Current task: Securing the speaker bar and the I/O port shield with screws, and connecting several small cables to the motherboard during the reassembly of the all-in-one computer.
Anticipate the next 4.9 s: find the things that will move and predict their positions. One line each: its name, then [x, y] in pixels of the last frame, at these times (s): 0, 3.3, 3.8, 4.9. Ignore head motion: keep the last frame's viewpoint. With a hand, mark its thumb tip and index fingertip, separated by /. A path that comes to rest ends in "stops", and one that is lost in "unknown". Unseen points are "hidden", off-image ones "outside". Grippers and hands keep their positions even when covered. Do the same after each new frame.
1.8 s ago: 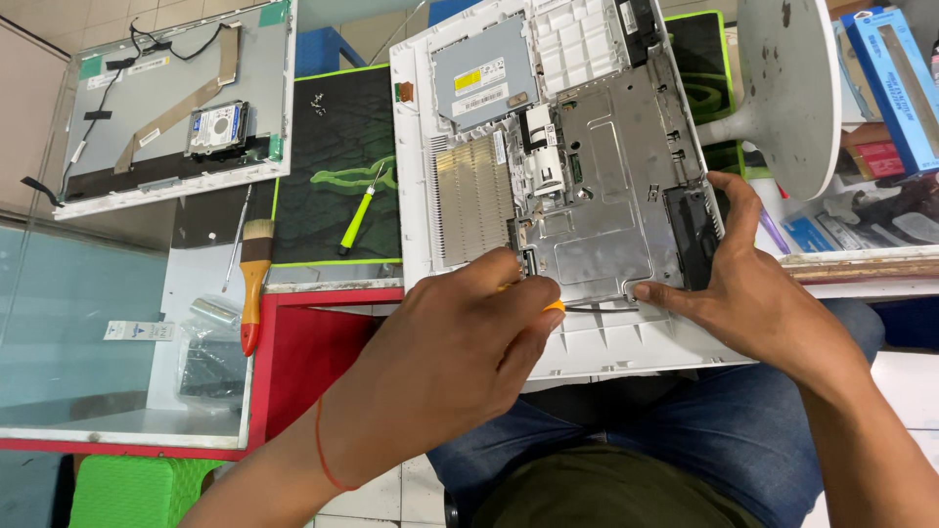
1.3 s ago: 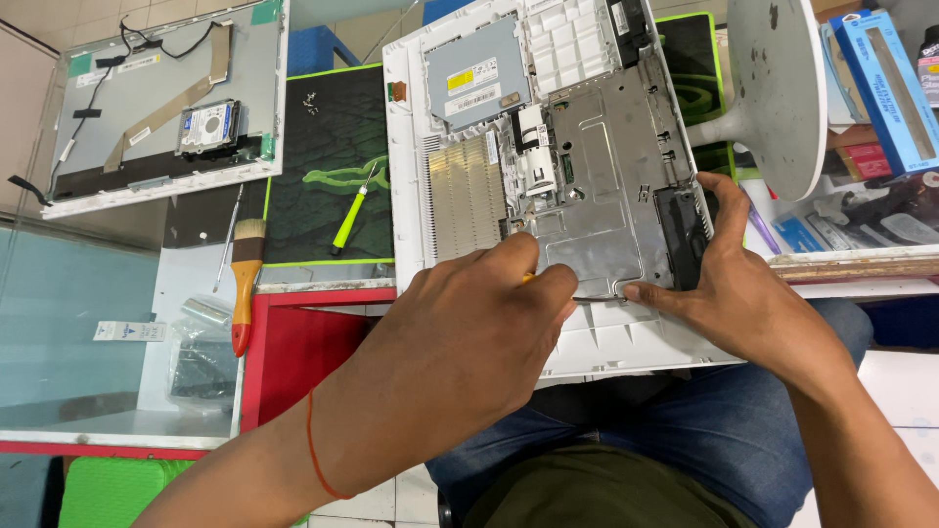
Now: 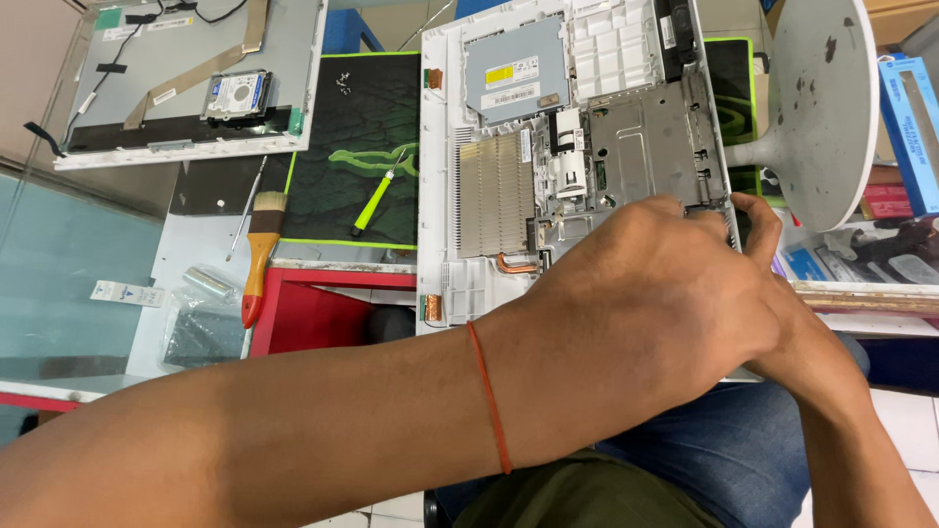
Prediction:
lime-green screwdriver: [376, 198] [357, 85] [552, 212] [573, 287]
left hand: [704, 288]/[693, 325] [365, 94]/[355, 107] [580, 220]/[563, 213] [564, 309]/[575, 285]
right hand: [682, 306]/[747, 204] [671, 287]/[752, 194] [639, 267]/[625, 230] [633, 265]/[616, 252]

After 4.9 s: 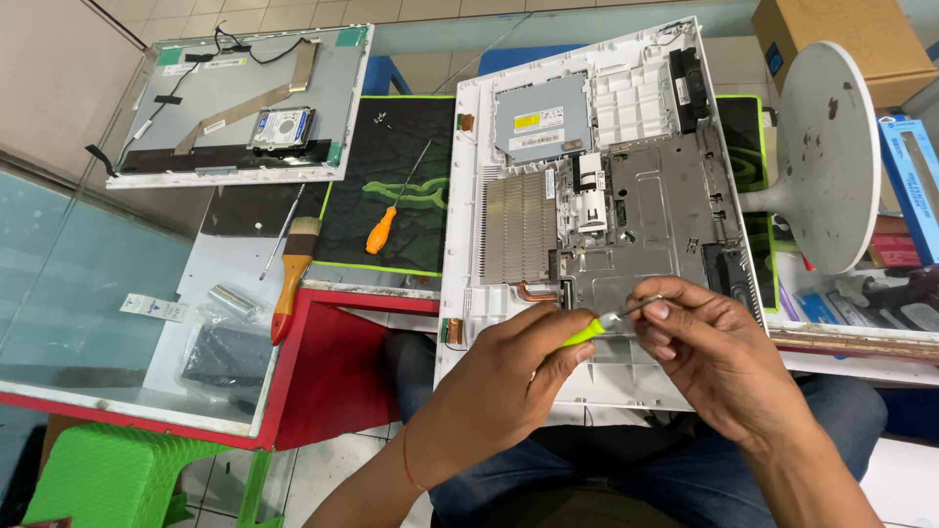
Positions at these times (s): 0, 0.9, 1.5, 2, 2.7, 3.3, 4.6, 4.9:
lime-green screwdriver: [594, 329] [576, 330] [537, 324] [546, 323] [555, 324] hidden hidden hidden
left hand: [588, 350]/[598, 327] [539, 354]/[567, 324] [524, 320]/[516, 321] [540, 317]/[537, 311] [551, 318]/[533, 322] [532, 334]/[537, 344] [566, 342]/[557, 337] [521, 320]/[550, 325]
right hand: [651, 310]/[634, 296] [651, 309]/[640, 298] [616, 311]/[591, 322] [704, 303]/[700, 285] [718, 308]/[716, 325] [712, 310]/[710, 328] [696, 318]/[719, 354] [699, 317]/[712, 349]

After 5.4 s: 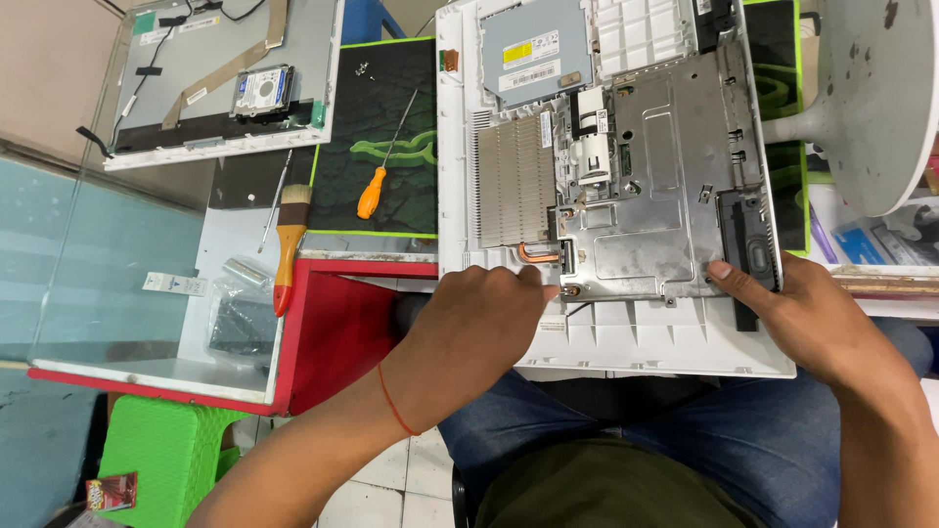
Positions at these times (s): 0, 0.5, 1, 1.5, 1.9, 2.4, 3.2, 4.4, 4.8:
lime-green screwdriver: hidden hidden hidden hidden hidden hidden [547, 262] [570, 243] [578, 242]
left hand: [551, 295]/[517, 304] [500, 307]/[554, 295] [560, 299]/[525, 302] [507, 308]/[526, 315] [513, 312]/[531, 326] [526, 292]/[530, 324] [516, 276]/[531, 276] [555, 253]/[560, 243] [567, 252]/[571, 241]
right hand: [717, 263]/[742, 306] [715, 264]/[758, 307] [713, 265]/[735, 305] [714, 263]/[748, 309] [714, 263]/[749, 308] [711, 264]/[768, 305] [747, 227]/[691, 218] [641, 260]/[636, 231] [643, 253]/[630, 227]

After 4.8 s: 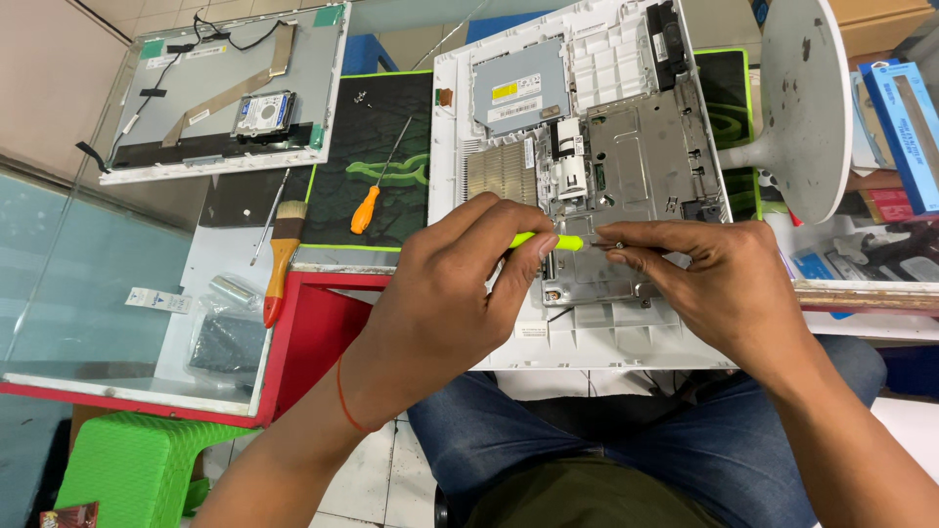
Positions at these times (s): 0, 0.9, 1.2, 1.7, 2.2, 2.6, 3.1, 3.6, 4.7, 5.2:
lime-green screwdriver: [558, 242] [551, 227] [519, 204] [520, 203] hidden hidden hidden hidden hidden hidden
left hand: [547, 242]/[551, 235] [549, 226]/[544, 228] [518, 198]/[505, 209] [520, 201]/[498, 217] [526, 212]/[506, 224] [530, 220]/[511, 230] [538, 224]/[515, 233] [502, 237]/[537, 231] [519, 233]/[546, 244] [524, 230]/[562, 226]
right hand: [617, 257]/[605, 234] [600, 285]/[595, 200] [681, 237]/[712, 186] [674, 258]/[739, 220] [670, 260]/[739, 220] [670, 259]/[743, 219] [666, 262]/[745, 218] [659, 262]/[744, 212] [664, 253]/[748, 212] [664, 255]/[744, 211]

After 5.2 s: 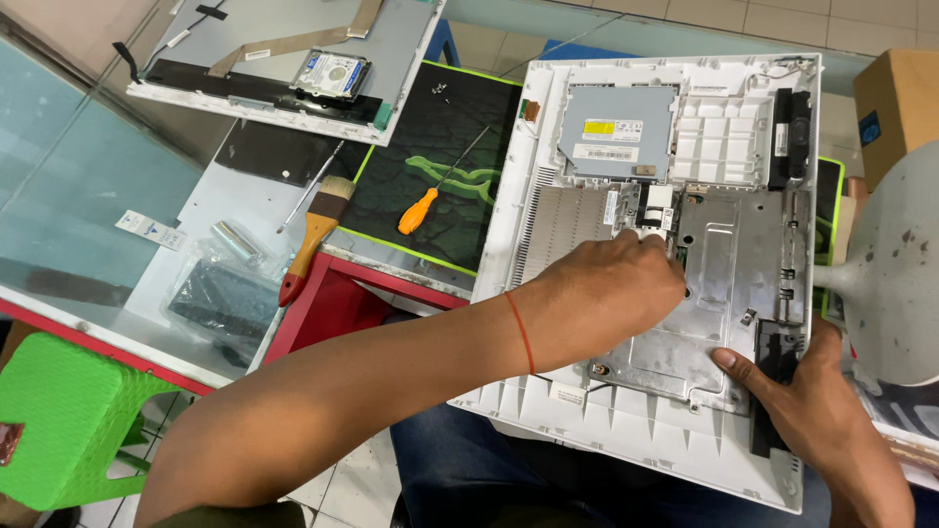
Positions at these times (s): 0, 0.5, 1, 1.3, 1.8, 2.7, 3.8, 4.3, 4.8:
lime-green screwdriver: hidden hidden hidden hidden hidden hidden hidden [562, 179] [502, 138]
left hand: [592, 288]/[632, 295] [608, 288]/[609, 304] [577, 288]/[584, 309] [565, 294]/[580, 297] [560, 280]/[577, 301] [560, 268]/[574, 289] [574, 272]/[587, 287] [543, 180]/[560, 137] [416, 91]/[427, 92]

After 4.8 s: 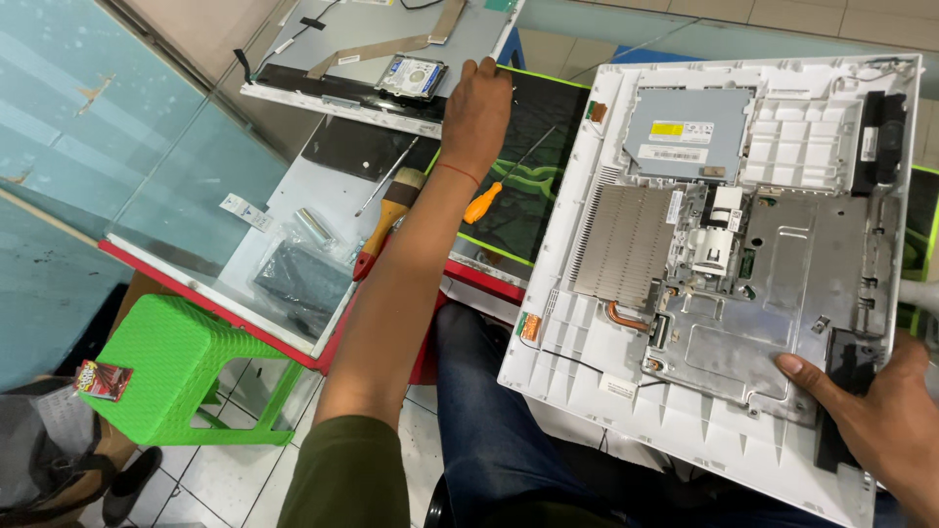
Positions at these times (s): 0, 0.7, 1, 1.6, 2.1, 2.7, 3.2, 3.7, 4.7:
lime-green screwdriver: [568, 137] [511, 99] [546, 114] [772, 316] [802, 339] [829, 351] [835, 292] [822, 307] hidden
white all-in-one computer chassis with stand: [722, 271] [718, 269] [718, 271] [756, 274] [756, 274] [756, 274] [746, 274] [724, 273] [729, 275]
left hand: [488, 94]/[498, 95] [493, 103]/[507, 95] [540, 120]/[536, 122] [748, 330]/[763, 300] [819, 362]/[838, 338] [893, 374]/[857, 354] [841, 285]/[804, 286] [828, 289]/[781, 292] [845, 285]/[813, 301]
right hand: [791, 358]/[884, 347] [787, 353]/[871, 351] [784, 350]/[903, 349] [822, 379]/[843, 330] [892, 372]/[894, 357] [868, 400]/[898, 384] [857, 363]/[906, 319] [813, 365]/[838, 331] [810, 359]/[849, 334]

